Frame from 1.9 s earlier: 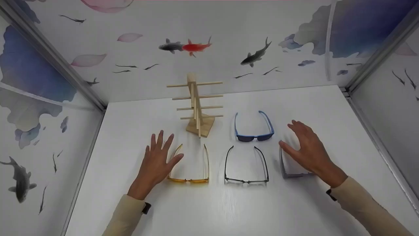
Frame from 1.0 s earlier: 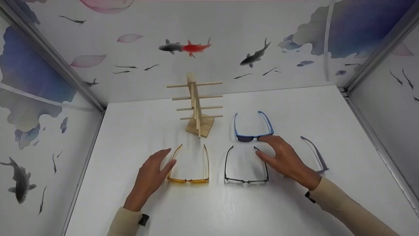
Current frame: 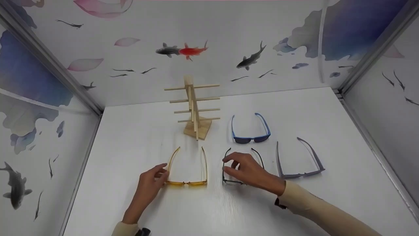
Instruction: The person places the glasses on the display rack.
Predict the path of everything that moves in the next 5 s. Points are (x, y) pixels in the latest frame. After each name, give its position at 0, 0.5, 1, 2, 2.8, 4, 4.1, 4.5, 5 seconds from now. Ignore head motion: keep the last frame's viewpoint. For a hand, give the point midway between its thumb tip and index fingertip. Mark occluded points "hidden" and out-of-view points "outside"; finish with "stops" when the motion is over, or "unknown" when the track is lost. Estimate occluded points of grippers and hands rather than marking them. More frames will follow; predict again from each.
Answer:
yellow-tinted glasses: (187, 184) (187, 184) (187, 184) (195, 177) (200, 164) (200, 150) (200, 149) (198, 144) (197, 140)
left hand: (173, 169) (171, 172) (173, 174) (179, 168) (184, 156) (184, 142) (183, 141) (182, 136) (181, 132)
right hand: (225, 166) (216, 171) (209, 170) (217, 162) (222, 152) (221, 139) (221, 138) (219, 133) (218, 130)

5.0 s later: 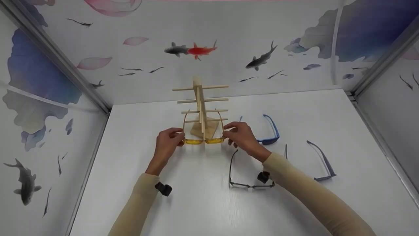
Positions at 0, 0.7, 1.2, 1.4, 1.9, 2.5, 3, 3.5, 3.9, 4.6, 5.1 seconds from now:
left hand: (188, 132) (189, 128) (190, 129) (190, 129) (190, 130) (185, 133) (185, 143) (192, 154) (197, 159) (212, 163) (223, 169)
right hand: (226, 132) (227, 129) (226, 129) (227, 129) (227, 129) (234, 130) (244, 134) (253, 142) (261, 150) (273, 158) (277, 168)

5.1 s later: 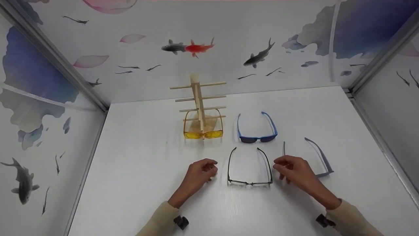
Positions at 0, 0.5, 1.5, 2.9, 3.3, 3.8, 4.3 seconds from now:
black thin-framed glasses: (249, 184) (249, 183) (250, 184) (234, 172) (230, 169) (222, 163) (215, 156)
left hand: (221, 167) (230, 172) (232, 171) (217, 160) (211, 157) (203, 153) (196, 147)
right hand: (275, 165) (271, 170) (270, 171) (256, 157) (252, 154) (244, 147) (237, 140)

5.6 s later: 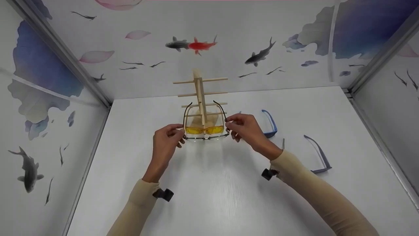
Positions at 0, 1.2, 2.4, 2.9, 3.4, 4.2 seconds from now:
black thin-framed glasses: (206, 138) (205, 127) (204, 121) stops
left hand: (188, 129) (187, 118) (187, 112) (187, 112) (187, 112) (182, 120)
right hand: (228, 124) (225, 114) (224, 109) (223, 109) (223, 109) (235, 112)

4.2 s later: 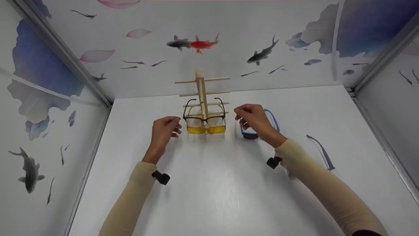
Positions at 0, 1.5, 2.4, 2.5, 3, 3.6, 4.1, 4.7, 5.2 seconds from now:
left hand: (184, 120) (211, 146) (229, 146) (232, 147) (243, 150) (259, 156) (271, 154) (282, 158) (288, 159)
right hand: (237, 112) (282, 125) (312, 131) (315, 132) (331, 143) (336, 152) (333, 156) (328, 157) (329, 158)

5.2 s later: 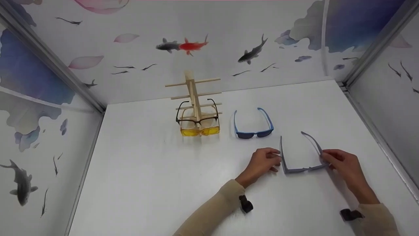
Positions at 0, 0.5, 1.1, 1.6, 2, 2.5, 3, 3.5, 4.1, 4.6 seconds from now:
gray-framed glasses: (306, 169) (306, 170) (295, 168) (284, 168) (282, 168) (272, 166) (266, 163) (261, 160) (253, 155) (245, 151)
left hand: (283, 157) (284, 157) (275, 153) (265, 152) (261, 151) (253, 149) (247, 147) (242, 144) (233, 138) (225, 134)
right hand: (324, 153) (323, 153) (316, 153) (306, 154) (303, 153) (295, 152) (289, 149) (284, 145) (275, 140) (269, 135)

